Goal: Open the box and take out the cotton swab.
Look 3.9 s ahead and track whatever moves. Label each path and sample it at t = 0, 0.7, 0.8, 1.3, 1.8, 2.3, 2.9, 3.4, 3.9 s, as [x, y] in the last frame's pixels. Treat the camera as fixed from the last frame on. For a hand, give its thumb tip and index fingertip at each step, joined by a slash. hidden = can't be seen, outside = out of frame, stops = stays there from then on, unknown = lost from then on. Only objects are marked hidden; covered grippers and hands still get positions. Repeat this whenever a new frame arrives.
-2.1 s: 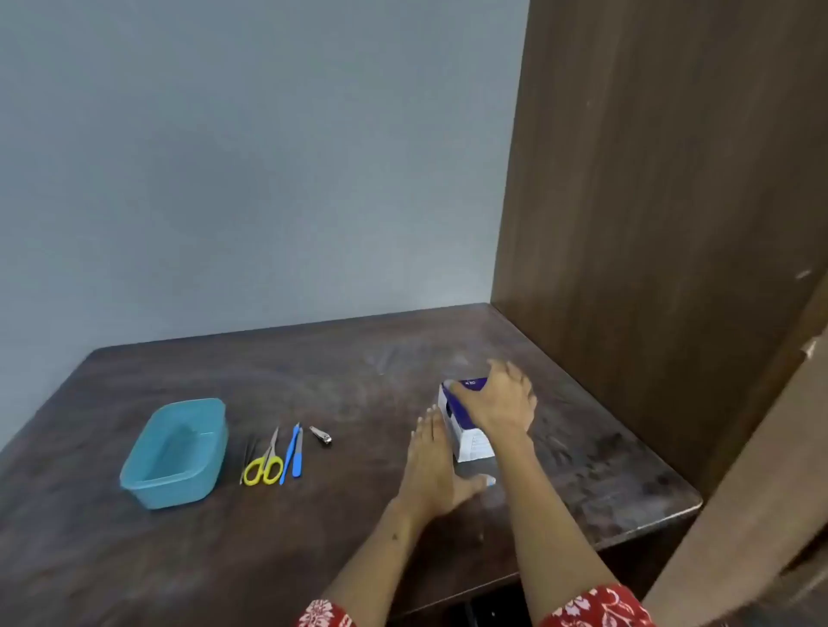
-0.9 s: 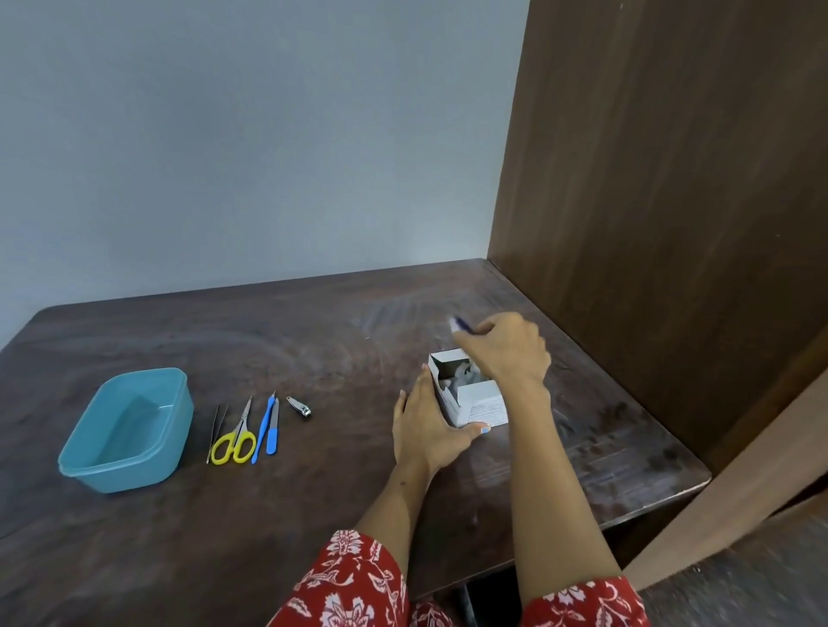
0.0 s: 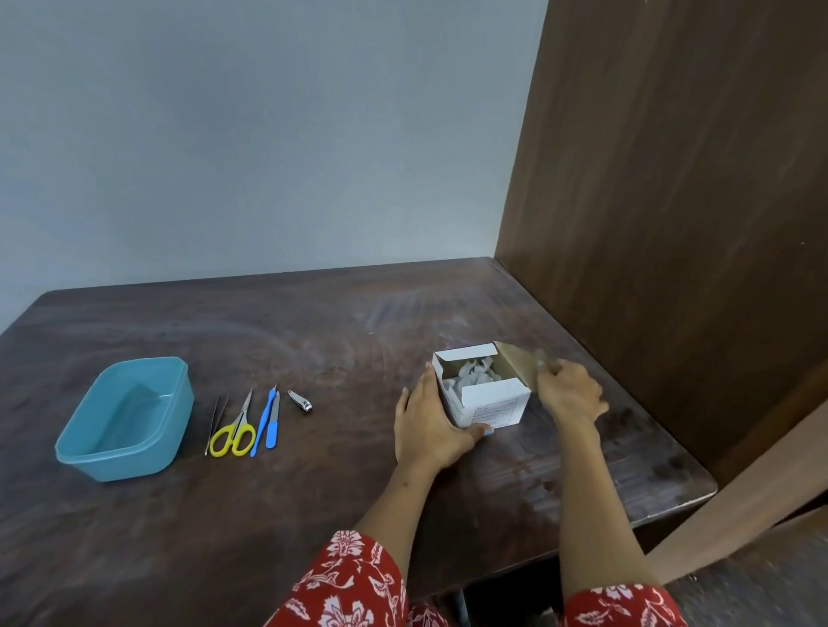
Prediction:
small white cotton swab pad: hidden hidden hidden [477, 365] [502, 339] hidden hidden hidden hidden
right hand: [545, 363]/[556, 366] [493, 366]/[489, 374] [489, 371]/[484, 382] [492, 359]/[483, 361] [503, 344]/[505, 333] [603, 375]/[605, 370] [501, 333]/[506, 327] [469, 366]/[469, 362] [462, 367]/[463, 357]

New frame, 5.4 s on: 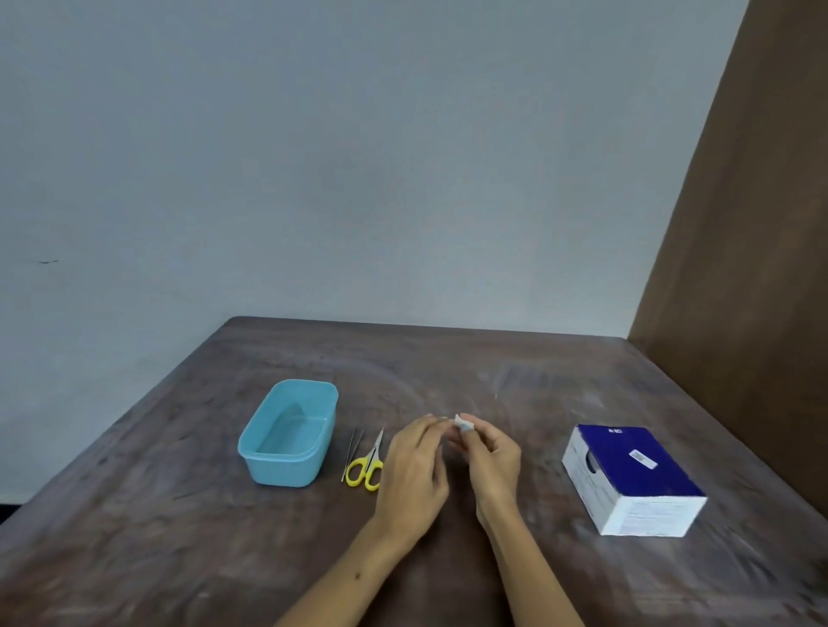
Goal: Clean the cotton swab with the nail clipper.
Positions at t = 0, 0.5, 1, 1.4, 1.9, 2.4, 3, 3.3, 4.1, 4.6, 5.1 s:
small white cotton swab pad: [462, 423] [454, 421] [459, 431] [466, 427] [453, 425] [437, 430] [436, 426] [437, 427] [438, 428] [436, 432] [436, 434]
silver nail clipper: [434, 450] [434, 450] [443, 452] [445, 442] [441, 425] [435, 426] [435, 425] [435, 425] [431, 430] stops
left hand: [431, 449]/[449, 419] [414, 472]/[428, 438] [416, 454]/[422, 451] [416, 459]/[433, 442] [434, 433]/[444, 425] [430, 444]/[433, 409] [429, 441]/[431, 401] [431, 437]/[432, 400] [434, 427]/[430, 403] [430, 429]/[434, 409] [423, 420]/[428, 403]
right hand: [459, 425]/[456, 418] [456, 424]/[455, 414] [462, 431]/[461, 424] [466, 425]/[469, 424] [451, 428]/[460, 415] [443, 432]/[454, 420] [437, 432]/[436, 425] [437, 431]/[438, 426] [440, 436]/[436, 429] [438, 436]/[433, 429] [434, 439]/[431, 436]

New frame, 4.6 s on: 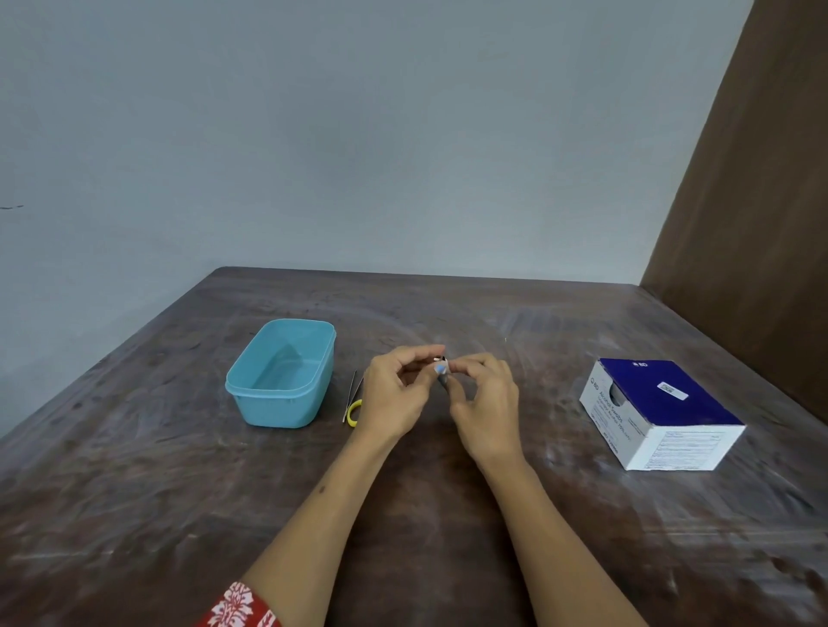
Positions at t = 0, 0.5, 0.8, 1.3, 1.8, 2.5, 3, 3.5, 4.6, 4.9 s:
small white cotton swab pad: [444, 370] [443, 372] [443, 366] [441, 370] [443, 372] [444, 369] [444, 369] [447, 360] [450, 351] [448, 354]
right hand: [447, 374]/[441, 366] [442, 377]/[438, 375] [443, 372]/[440, 370] [441, 375]/[438, 372] [441, 377]/[438, 375] [443, 372]/[443, 371] [441, 375]/[441, 373] [450, 369]/[445, 369] [458, 358]/[455, 338] [457, 358]/[457, 340]

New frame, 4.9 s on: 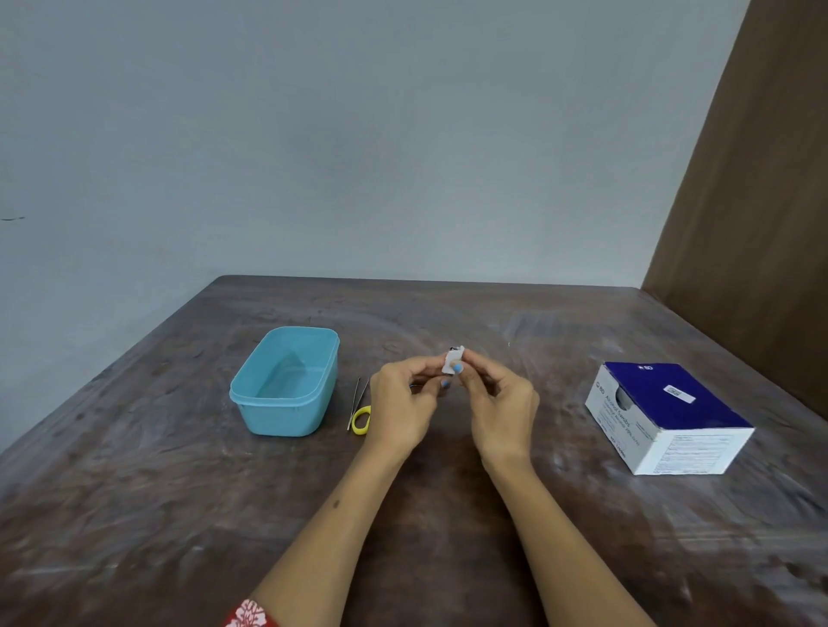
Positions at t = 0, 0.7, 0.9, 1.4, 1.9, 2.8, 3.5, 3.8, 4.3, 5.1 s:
small white cotton swab pad: [453, 359] [458, 357] [458, 358] [469, 357] [481, 360] [477, 354] [452, 353] [448, 362] [456, 361] [461, 356]
right hand: [462, 363]/[461, 346] [466, 362]/[464, 341] [460, 365]/[463, 342] [454, 366]/[464, 352] [457, 362]/[466, 358] [482, 362]/[483, 342] [465, 367]/[458, 346] [458, 372]/[451, 354] [464, 365]/[463, 350] [465, 356]/[467, 349]

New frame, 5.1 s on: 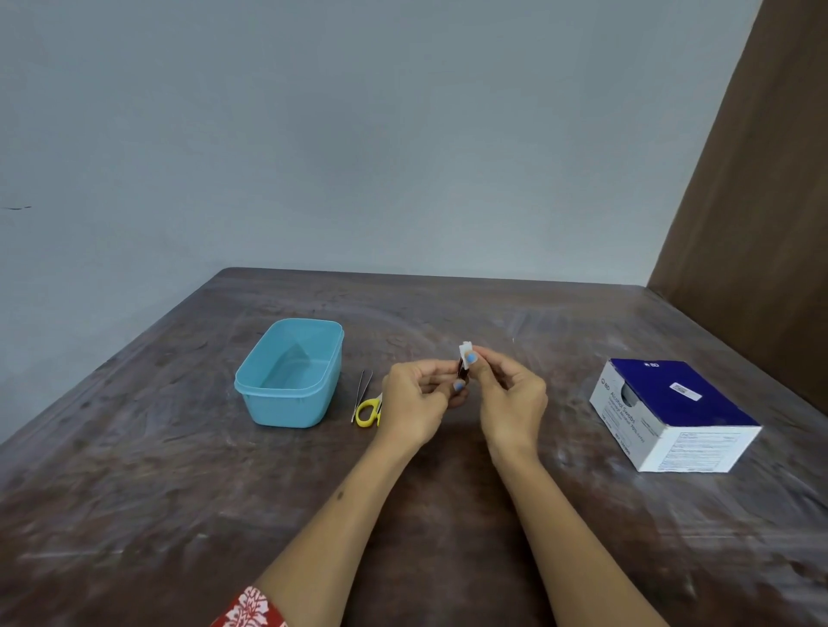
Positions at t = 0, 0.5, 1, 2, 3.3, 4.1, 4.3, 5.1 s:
small white cotton swab pad: [466, 350] [460, 350] [460, 352] [460, 351] [463, 353] [450, 365] [452, 352] [447, 365]
silver nail clipper: [463, 370] [457, 371] [455, 376] [457, 368] [460, 373] [446, 354] [448, 358] [444, 353]
left hand: [451, 385]/[459, 366] [444, 384]/[456, 368] [447, 385]/[456, 369] [449, 384]/[455, 367] [448, 386]/[458, 368] [439, 342]/[454, 358] [448, 346]/[461, 359] [443, 355]/[442, 347]
right hand: [470, 350]/[472, 343] [461, 356]/[461, 345] [454, 363]/[461, 349] [467, 358]/[463, 342] [463, 360]/[463, 356] [449, 375]/[449, 372] [453, 368]/[452, 366] [439, 369]/[460, 357]

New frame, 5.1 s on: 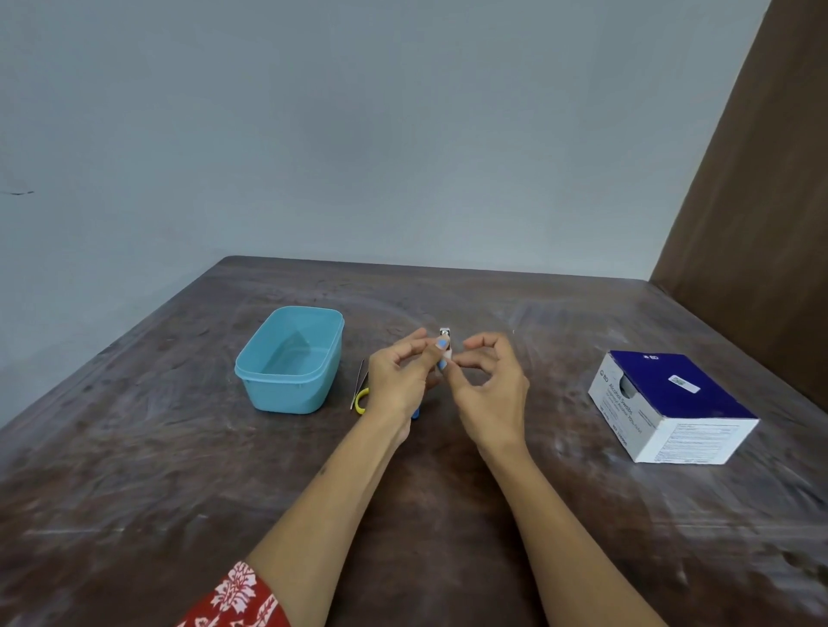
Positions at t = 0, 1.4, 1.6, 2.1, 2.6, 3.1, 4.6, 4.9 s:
small white cotton swab pad: [446, 354] [465, 345] [471, 346] [468, 350] [471, 353] [479, 351] [462, 345] [467, 345]
silver nail clipper: [444, 343] [448, 354] [446, 349] [446, 349] [447, 347] [465, 360] [457, 363] [458, 364]
left hand: [444, 344]/[442, 337] [443, 350]/[446, 345] [441, 355]/[443, 345] [443, 353]/[443, 340] [444, 353]/[443, 342] [461, 371]/[466, 356] [448, 375]/[456, 360] [449, 375]/[458, 359]
right hand: [439, 358]/[460, 347] [477, 356]/[473, 349] [473, 354]/[480, 343] [464, 349]/[469, 342] [464, 351]/[471, 350] [475, 349]/[490, 340] [458, 351]/[462, 342] [463, 352]/[465, 341]

